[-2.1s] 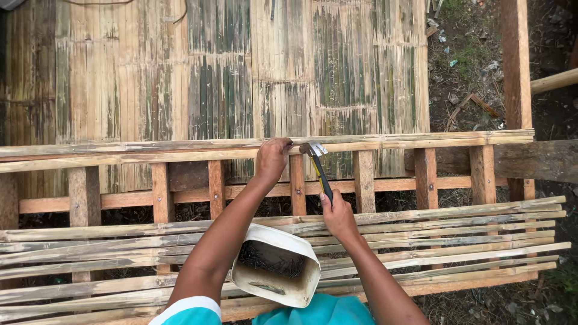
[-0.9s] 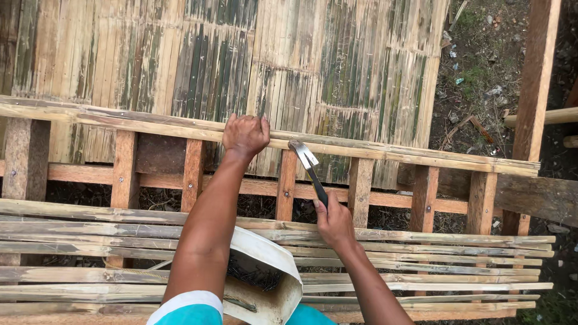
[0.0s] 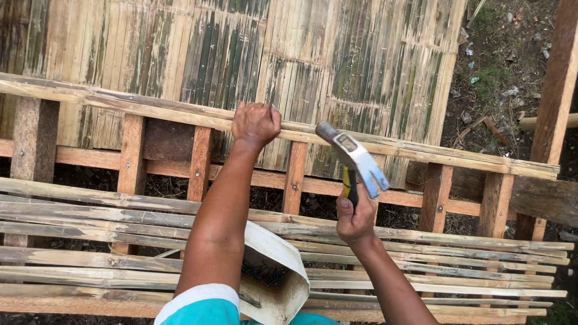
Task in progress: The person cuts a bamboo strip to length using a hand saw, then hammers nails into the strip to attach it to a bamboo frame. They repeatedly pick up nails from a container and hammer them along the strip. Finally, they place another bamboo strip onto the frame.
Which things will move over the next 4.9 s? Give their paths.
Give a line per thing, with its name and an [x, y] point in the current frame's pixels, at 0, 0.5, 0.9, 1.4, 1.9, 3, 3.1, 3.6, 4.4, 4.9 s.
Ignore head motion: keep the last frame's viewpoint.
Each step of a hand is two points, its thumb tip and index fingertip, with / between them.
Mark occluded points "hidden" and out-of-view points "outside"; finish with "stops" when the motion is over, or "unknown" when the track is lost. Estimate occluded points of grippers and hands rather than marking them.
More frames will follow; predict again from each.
claw hammer with black and yellow handle: [350, 168] [312, 163] [340, 172] [342, 165] [326, 164] [210, 127] [214, 117] [245, 140] [247, 126] [267, 212]
left hand: [272, 113]/[265, 127] [268, 115]/[259, 125] [321, 261]/[317, 255] [317, 242]/[317, 240] [303, 276]/[300, 264] [196, 115]/[199, 111] [197, 115]/[201, 112] [192, 130]/[190, 92] [214, 190]/[227, 189] [312, 237]/[312, 233]
right hand: [336, 185]/[336, 190] [321, 186]/[327, 198] [338, 198]/[341, 207] [342, 195]/[346, 198] [334, 193]/[339, 206] [225, 154]/[238, 161] [230, 153]/[242, 162] [229, 159]/[239, 150] [267, 170]/[278, 187] [288, 260]/[294, 272]

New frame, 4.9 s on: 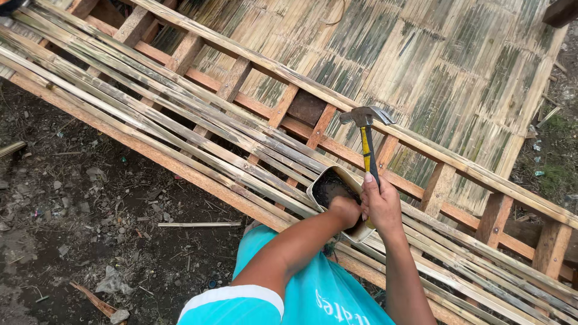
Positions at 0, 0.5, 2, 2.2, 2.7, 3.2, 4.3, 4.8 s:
claw hammer with black and yellow handle: [367, 143] [339, 124] [280, 76] [275, 72] [286, 71] [290, 75] [307, 102] [220, 81]
white plastic nail container: [337, 197] [321, 183] [282, 102] [282, 102] [282, 102] [282, 102] [282, 149] [190, 95]
left hand: [355, 218]/[354, 217] [327, 192]/[325, 186] [274, 73]/[280, 71] [276, 72]/[279, 69] [269, 79]/[275, 63] [271, 81]/[276, 65] [274, 148]/[274, 149] [181, 86]/[181, 84]
right hand: [368, 177]/[365, 192] [337, 157]/[332, 173] [263, 93]/[263, 107] [265, 89]/[266, 101] [272, 88]/[270, 102] [273, 82]/[274, 92] [299, 130]/[293, 146] [222, 105]/[224, 123]

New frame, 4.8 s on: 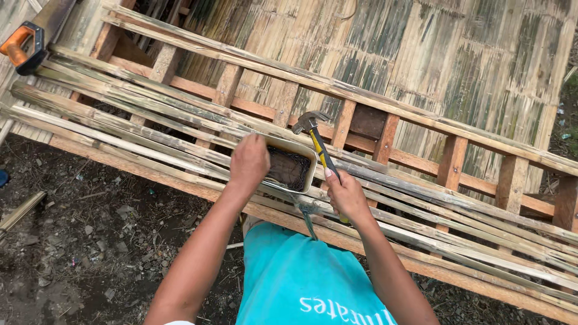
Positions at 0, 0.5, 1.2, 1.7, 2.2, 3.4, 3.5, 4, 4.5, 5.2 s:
claw hammer with black and yellow handle: [319, 144] [296, 112] [310, 87] [313, 105] [308, 94] [306, 87] [308, 79] [323, 76] [306, 93] [319, 96]
white plastic nail container: [287, 164] [276, 172] stops
left hand: [262, 149]/[259, 146] [287, 183]/[287, 185] [267, 173]/[269, 174] [292, 89]/[294, 85] [292, 91]/[295, 90] [272, 71]/[268, 80] [272, 70]/[268, 78] [271, 70]/[267, 76] [270, 70]/[268, 80] [294, 190]/[294, 191]
right hand: [326, 171]/[330, 188] [291, 136]/[289, 153] [311, 115]/[312, 133] [316, 121]/[321, 136] [311, 108]/[313, 119] [308, 107]/[313, 119] [308, 96]/[311, 109] [309, 89]/[310, 103] [310, 108]/[314, 125] [318, 122]/[319, 140]

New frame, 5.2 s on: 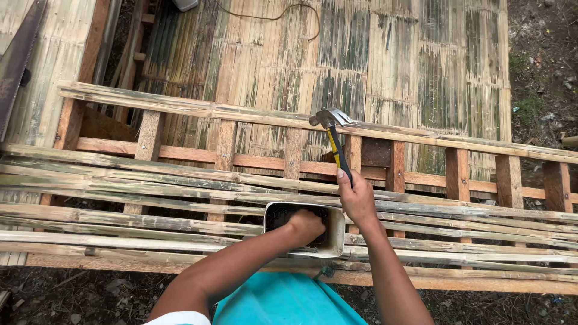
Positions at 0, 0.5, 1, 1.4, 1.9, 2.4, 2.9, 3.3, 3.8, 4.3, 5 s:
claw hammer with black and yellow handle: [334, 142] [307, 140] [238, 114] [241, 100] [223, 107] [223, 100] [223, 99] [231, 109] [223, 102] [234, 82] [287, 122]
left hand: [315, 232]/[314, 231] [293, 226]/[295, 222] [312, 217]/[315, 211] [308, 222]/[308, 221] [201, 115]/[205, 110] [220, 104]/[221, 102] [217, 103]/[221, 101] [191, 97]/[188, 81] [167, 98]/[170, 93] [171, 101]/[173, 95] [275, 221]/[282, 220]
right hand: [340, 171]/[341, 187] [313, 171]/[316, 186] [242, 150]/[247, 167] [239, 139]/[242, 157] [220, 131]/[225, 148] [218, 128]/[223, 147] [211, 124]/[215, 139] [219, 135]/[221, 154] [216, 136]/[218, 154] [209, 113]/[213, 125] [280, 160]/[278, 179]

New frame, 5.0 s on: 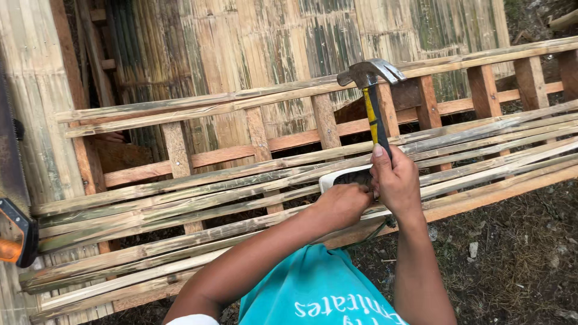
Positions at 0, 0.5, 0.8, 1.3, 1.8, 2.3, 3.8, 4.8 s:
claw hammer with black and yellow handle: [372, 106] [404, 171] [372, 167] [201, 118] [178, 110] [177, 113] [157, 106] [286, 134]
small metal nail: hidden hidden hidden [162, 119] [178, 104] [181, 106] hidden hidden
left hand: [358, 207]/[363, 203] [364, 197]/[361, 197] [367, 204]/[361, 199] [164, 119]/[162, 112] [174, 109]/[176, 105] [175, 114]/[177, 106] [154, 119]/[160, 101] [239, 148]/[244, 138]
right hand: [378, 148]/[375, 167] [412, 208]/[405, 222] [384, 209]/[378, 220] [213, 145]/[228, 159] [183, 137]/[198, 153] [178, 138]/[190, 152] [149, 131]/[168, 137] [281, 167]/[273, 182]

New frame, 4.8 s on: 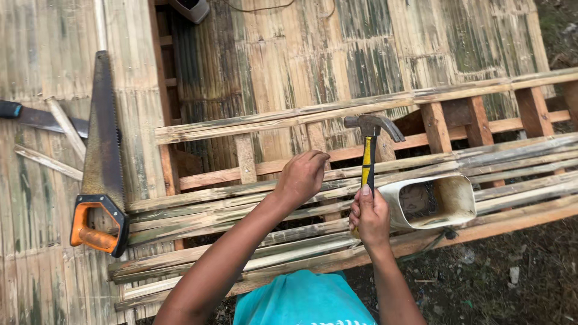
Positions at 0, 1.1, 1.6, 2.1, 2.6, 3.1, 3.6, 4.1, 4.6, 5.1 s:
claw hammer with black and yellow handle: [369, 155] [392, 173] [205, 132] [183, 136] [165, 134] [199, 124] [167, 129] [154, 113] [159, 133] [173, 133]
small metal nail: hidden [338, 184] [175, 148] [161, 130] [158, 131] hidden hidden hidden hidden hidden
left hand: [321, 167]/[325, 159] [336, 194]/[334, 186] [173, 150]/[173, 145] [159, 132]/[156, 127] [162, 131]/[160, 128] [213, 144]/[207, 123] [210, 152]/[201, 132] [210, 149]/[202, 131] [209, 152]/[205, 137] [211, 151]/[202, 129]
right hand: [366, 185]/[355, 199] [398, 212]/[390, 225] [222, 161]/[236, 172] [196, 152]/[210, 159] [177, 155]/[193, 161] [208, 147]/[221, 158] [190, 151]/[202, 150] [167, 140]/[181, 144] [172, 146]/[189, 145] [190, 147]/[205, 154]

